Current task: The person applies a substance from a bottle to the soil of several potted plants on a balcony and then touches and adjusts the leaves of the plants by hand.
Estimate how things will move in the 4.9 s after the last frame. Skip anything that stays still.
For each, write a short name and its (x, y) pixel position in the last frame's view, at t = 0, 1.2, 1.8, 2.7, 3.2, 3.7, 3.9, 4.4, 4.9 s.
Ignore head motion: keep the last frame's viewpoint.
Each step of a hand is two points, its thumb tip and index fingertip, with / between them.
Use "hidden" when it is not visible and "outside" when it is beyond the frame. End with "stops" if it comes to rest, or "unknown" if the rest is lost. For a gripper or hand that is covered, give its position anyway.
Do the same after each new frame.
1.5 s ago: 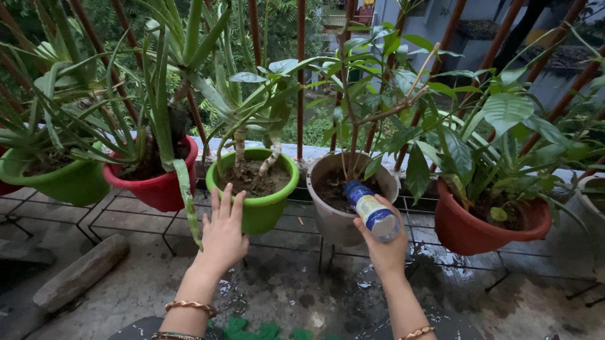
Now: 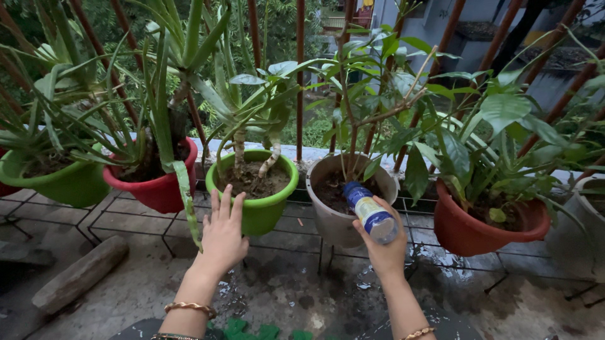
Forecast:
blue and white plastic bottle: (370, 212) (369, 213) (312, 247) (123, 204) (128, 187) (129, 191) (132, 190) (143, 187) (148, 187)
left hand: (244, 240)/(242, 191) (242, 237)/(242, 193) (301, 248)/(313, 223) (152, 213)/(136, 193) (150, 187)/(125, 176) (149, 188)/(120, 182) (152, 190)/(116, 181) (156, 190)/(127, 176) (157, 194)/(131, 178)
right hand: (354, 222)/(375, 200) (353, 224)/(373, 201) (312, 259)/(314, 224) (351, 231)/(370, 207) (341, 232)/(356, 209) (336, 234)/(348, 214) (336, 235)/(346, 215) (331, 240)/(339, 213) (337, 233)/(340, 215)

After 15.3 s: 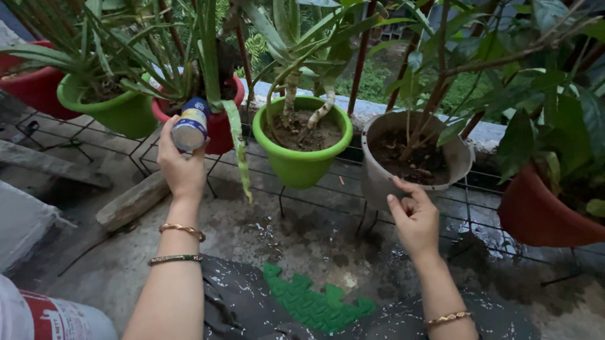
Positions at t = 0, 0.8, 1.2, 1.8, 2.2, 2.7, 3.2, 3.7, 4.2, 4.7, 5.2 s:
blue and white plastic bottle: (191, 126) (192, 124) (193, 125) (193, 122) (195, 125) (181, 123) (193, 125) (191, 124) (178, 124) (195, 124) (187, 122)
left hand: (209, 137)/(177, 117) (208, 135)/(178, 115) (207, 135)/(178, 115) (208, 134)/(178, 113) (209, 135)/(180, 116) (202, 131)/(169, 116) (207, 138)/(179, 117) (207, 136)/(174, 120) (198, 132)/(166, 125) (210, 137)/(178, 118) (208, 135)/(175, 117)

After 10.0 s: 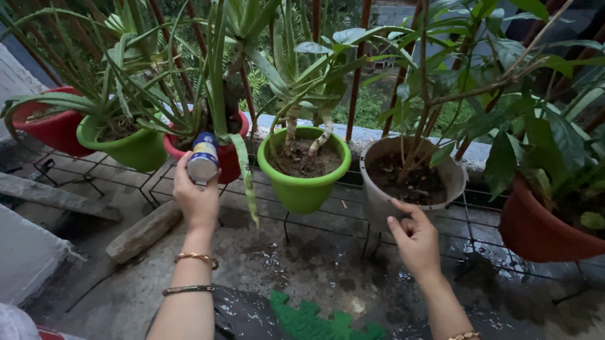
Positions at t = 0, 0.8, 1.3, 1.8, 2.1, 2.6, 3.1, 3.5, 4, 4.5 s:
blue and white plastic bottle: (203, 158) (186, 142) (322, 168) (280, 162) (282, 165) (289, 172) (295, 177) (306, 184) (299, 177) (297, 176)
left hand: (219, 169)/(190, 153) (182, 150)/(176, 135) (324, 188)/(309, 150) (292, 171)/(276, 153) (296, 174)/(275, 151) (307, 183)/(282, 159) (314, 189)/(285, 157) (316, 195)/(305, 170) (310, 195)/(304, 164) (315, 188)/(298, 159)
right hand: (391, 220)/(393, 203) (391, 221)/(395, 206) (392, 221)/(397, 206) (393, 222)/(396, 205) (392, 222)/(396, 201) (389, 226)/(407, 188) (389, 227)/(405, 189) stops

